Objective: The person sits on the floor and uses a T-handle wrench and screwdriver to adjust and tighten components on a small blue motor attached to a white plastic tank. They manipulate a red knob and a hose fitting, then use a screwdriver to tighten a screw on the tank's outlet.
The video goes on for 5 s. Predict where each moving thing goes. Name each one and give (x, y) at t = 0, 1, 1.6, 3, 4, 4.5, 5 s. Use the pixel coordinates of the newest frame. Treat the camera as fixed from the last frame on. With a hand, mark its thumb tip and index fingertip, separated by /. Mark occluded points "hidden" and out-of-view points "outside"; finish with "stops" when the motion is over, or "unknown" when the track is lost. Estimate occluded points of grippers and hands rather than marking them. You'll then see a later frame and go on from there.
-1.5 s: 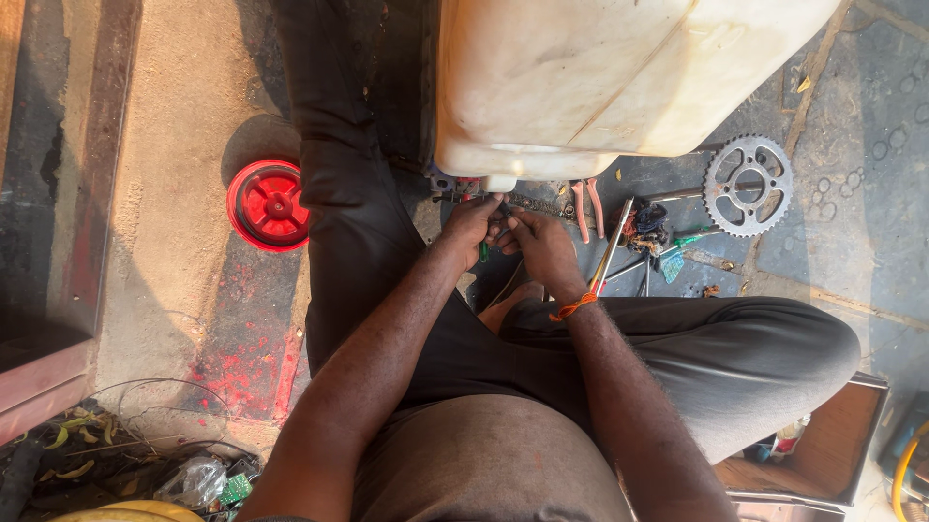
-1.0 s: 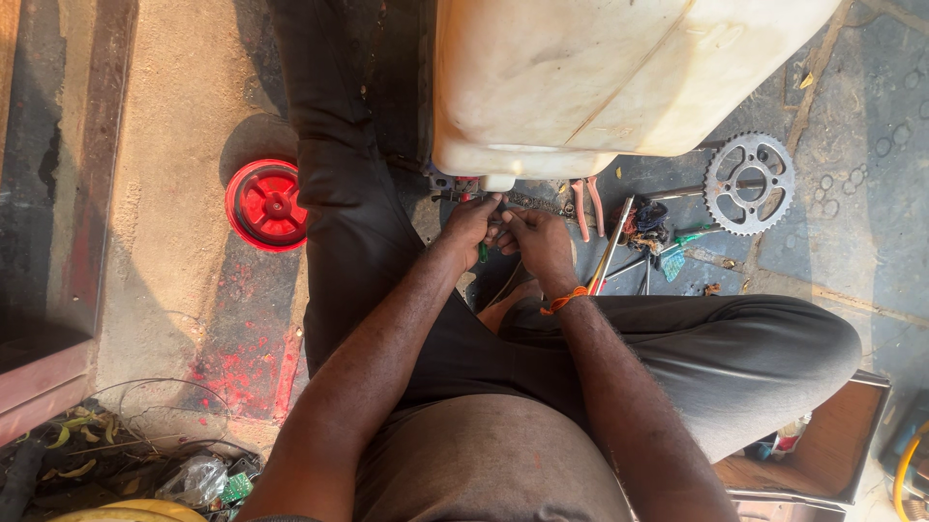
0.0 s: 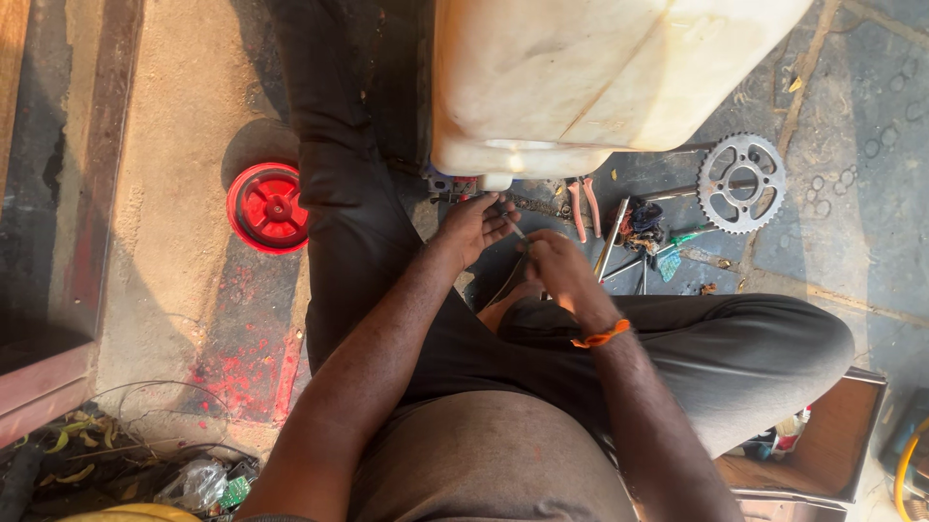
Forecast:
right hand: (532, 245)/(521, 248) (523, 231)/(523, 248) stops

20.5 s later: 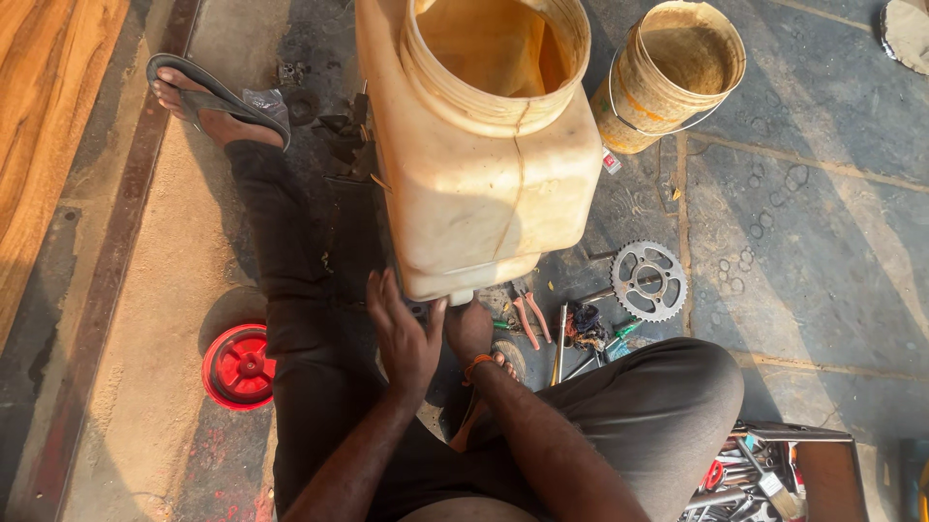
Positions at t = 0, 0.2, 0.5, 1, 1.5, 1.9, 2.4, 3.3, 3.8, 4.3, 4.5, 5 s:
white plastic sprayer tank with blue base: (486, 152) (484, 190) (484, 190) (484, 190) (484, 190) (484, 190) (484, 190) (437, 147) (442, 117) (447, 134) (450, 138) (439, 173)
left hand: (443, 299)/(383, 272) (428, 316)/(384, 295) (440, 321)/(423, 307) (453, 317)/(451, 299) (453, 312)/(454, 302) (451, 309)/(451, 302) (452, 312)/(456, 303) (443, 256)/(429, 246) (448, 228)/(434, 224) (446, 236)/(434, 228) (447, 241)/(437, 230) (434, 235)/(425, 236)
right hand: (446, 296)/(457, 300) (444, 298)/(458, 300) (445, 304)/(463, 291) (455, 315)/(460, 304) (466, 312)/(464, 299) (465, 308)/(462, 299) (517, 290)/(520, 272) (431, 59)/(506, 34) unknown

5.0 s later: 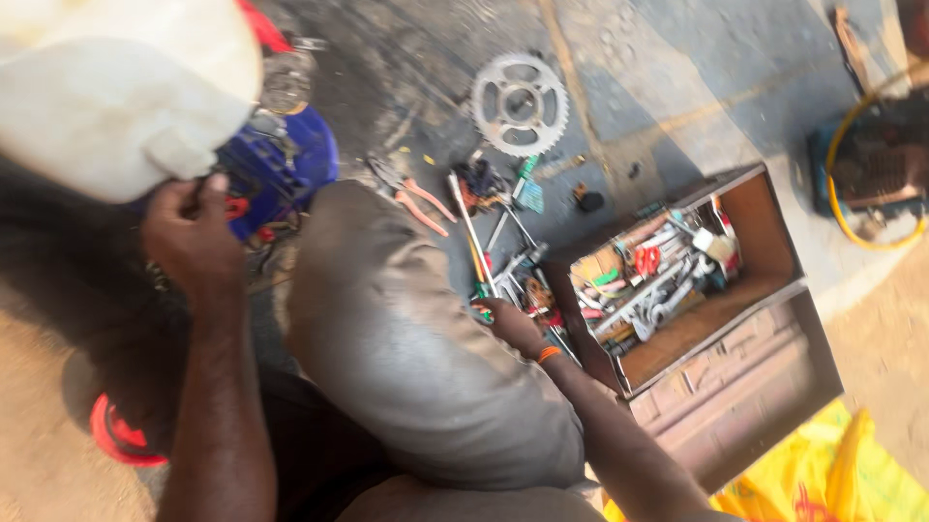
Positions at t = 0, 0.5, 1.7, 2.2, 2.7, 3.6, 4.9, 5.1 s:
white plastic sprayer tank with blue base: (131, 101) (159, 107) (155, 73) stops
long yellow-shafted screwdriver with green handle: (475, 258) (474, 254) hidden (394, 235) (372, 231) (374, 227) (368, 231) (373, 223)
left hand: (218, 181)/(210, 188) (218, 187)/(222, 176) (246, 170)/(236, 163) (246, 173)/(261, 159) (242, 171)/(251, 154) (252, 168)/(247, 156) stops
right hand: (488, 317)/(466, 295) (485, 278)/(490, 277) (627, 249)/(619, 227) (455, 302)/(456, 272) (421, 301)/(425, 269) (424, 291)/(430, 259) (427, 280)/(427, 270) (425, 258)/(421, 271)

